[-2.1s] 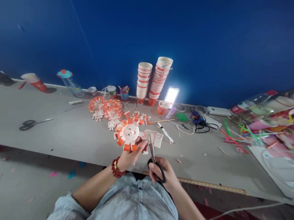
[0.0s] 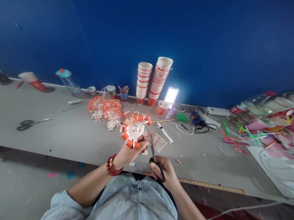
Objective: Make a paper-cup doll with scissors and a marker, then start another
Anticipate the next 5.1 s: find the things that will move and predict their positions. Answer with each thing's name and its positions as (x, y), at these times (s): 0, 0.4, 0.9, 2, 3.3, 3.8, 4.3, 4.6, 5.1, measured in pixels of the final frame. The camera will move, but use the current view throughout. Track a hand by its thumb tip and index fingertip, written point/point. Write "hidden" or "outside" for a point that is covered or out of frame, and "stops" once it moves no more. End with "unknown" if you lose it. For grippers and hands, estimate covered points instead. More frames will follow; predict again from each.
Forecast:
paper-cup doll with orange curled hair: (140, 133) (139, 131) (141, 129) (143, 130) (148, 132) (148, 133) stops
black-handled scissors: (154, 159) (152, 161) (157, 166) (157, 165) (153, 166) stops
right hand: (149, 162)/(154, 173) (148, 162)/(148, 174) (157, 167)/(158, 186) (153, 169)/(160, 181) (149, 170)/(155, 184) (148, 170)/(155, 181) (145, 170)/(155, 179) stops

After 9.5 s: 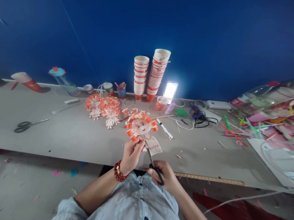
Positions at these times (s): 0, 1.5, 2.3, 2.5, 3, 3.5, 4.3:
paper-cup doll with orange curled hair: (144, 131) (142, 131) (140, 130) (137, 129) (136, 134) (132, 135) (130, 136)
left hand: (143, 141)/(141, 149) (143, 142)/(143, 148) (142, 140)/(143, 145) (140, 139)/(141, 141) (142, 142)/(142, 143) (141, 140)/(141, 143) (141, 140)/(141, 147)
right hand: (148, 170)/(155, 179) (148, 170)/(155, 181) (145, 173)/(154, 178) (147, 177)/(151, 181) (150, 169)/(148, 177) (149, 170)/(149, 174) (153, 174)/(154, 185)

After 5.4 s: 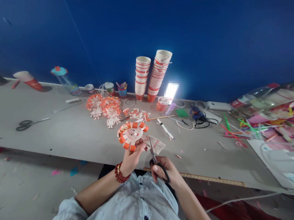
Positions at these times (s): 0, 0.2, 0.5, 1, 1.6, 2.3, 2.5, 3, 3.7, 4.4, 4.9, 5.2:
paper-cup doll with orange curled hair: (137, 137) (138, 135) (139, 135) (143, 135) (145, 134) (147, 134) (147, 134) (148, 134) (149, 134) stops
left hand: (145, 143)/(145, 147) (146, 142)/(145, 147) (146, 141)/(146, 149) (147, 142)/(148, 149) (148, 140)/(148, 147) (148, 141)/(149, 144) (140, 136)/(141, 129) (143, 131)/(142, 125) (145, 130)/(143, 125) (146, 130)/(145, 125) stops
right hand: (152, 167)/(154, 177) (151, 166)/(153, 172) (152, 166)/(154, 171) (153, 166)/(157, 172) (154, 165)/(160, 170) (156, 165)/(161, 173) (156, 165)/(161, 176) (155, 168)/(162, 176) (154, 168)/(162, 175) (153, 169)/(163, 173) stops

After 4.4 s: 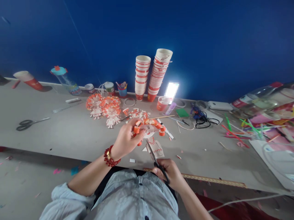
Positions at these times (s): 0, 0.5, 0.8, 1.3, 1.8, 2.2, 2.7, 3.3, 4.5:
paper-cup doll with orange curled hair: (150, 135) (150, 135) (151, 135) (151, 135) (150, 135) (150, 135) (141, 127) (144, 132) (149, 141)
black-handled scissors: (157, 163) (156, 163) (156, 162) (156, 161) (156, 161) (156, 161) (168, 169) (158, 148) (146, 159)
left hand: (145, 130)/(144, 125) (146, 131)/(145, 126) (147, 131)/(146, 126) (147, 131)/(146, 126) (146, 131)/(145, 127) (146, 131)/(145, 127) (135, 124)/(133, 120) (139, 130)/(136, 124) (146, 143)/(149, 150)
right hand: (152, 170)/(162, 174) (151, 170)/(162, 173) (151, 169)/(163, 173) (150, 170)/(163, 173) (150, 169)/(163, 172) (150, 168)/(162, 172) (165, 180)/(168, 181) (154, 147)/(153, 143) (160, 160)/(152, 157)

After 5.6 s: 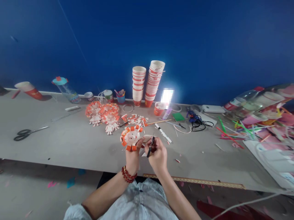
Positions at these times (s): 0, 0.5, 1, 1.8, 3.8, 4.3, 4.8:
paper-cup doll with orange curled hair: (136, 138) (129, 135) (137, 146) (143, 157) (157, 161) (155, 161) (146, 158)
black-handled scissors: (151, 147) (165, 143) (170, 138) (157, 157) hidden hidden (157, 156)
left hand: (141, 139)/(141, 138) (133, 136)/(131, 131) (140, 143)/(141, 136) (145, 139)/(145, 140) (150, 143)/(150, 144) (150, 143)/(150, 144) (147, 142)/(148, 141)
right hand: (148, 145)/(150, 145) (154, 145)/(157, 144) (158, 143)/(161, 139) (148, 160)/(148, 157) unknown

